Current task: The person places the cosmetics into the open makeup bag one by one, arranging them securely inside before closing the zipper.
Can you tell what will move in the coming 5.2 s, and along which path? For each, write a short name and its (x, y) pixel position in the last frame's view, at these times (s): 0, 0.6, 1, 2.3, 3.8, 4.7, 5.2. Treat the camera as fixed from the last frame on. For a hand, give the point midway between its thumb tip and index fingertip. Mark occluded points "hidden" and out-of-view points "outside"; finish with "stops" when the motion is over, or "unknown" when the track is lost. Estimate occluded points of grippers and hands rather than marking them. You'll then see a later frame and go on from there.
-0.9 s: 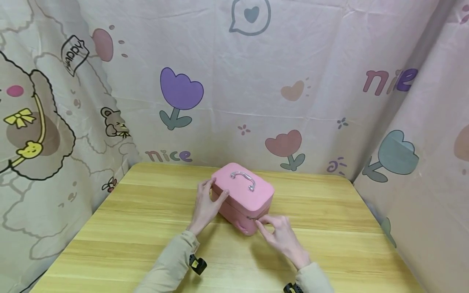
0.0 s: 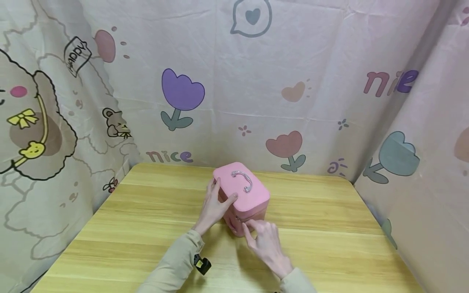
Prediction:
right hand: (239, 229) (242, 231) (248, 229) (268, 220) (249, 223) (247, 231) (254, 231)

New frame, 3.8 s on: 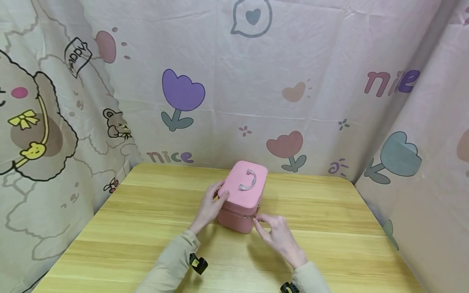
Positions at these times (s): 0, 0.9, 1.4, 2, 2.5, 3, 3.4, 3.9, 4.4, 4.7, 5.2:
left hand: (221, 188) (220, 186) (220, 186) (219, 186) (219, 186) (220, 186) (219, 187) (220, 187) (221, 190) (221, 186) (223, 171)
right hand: (249, 224) (247, 232) (255, 232) (259, 223) (260, 219) (261, 222) (260, 219) (254, 209) (257, 203) (259, 202) (260, 202)

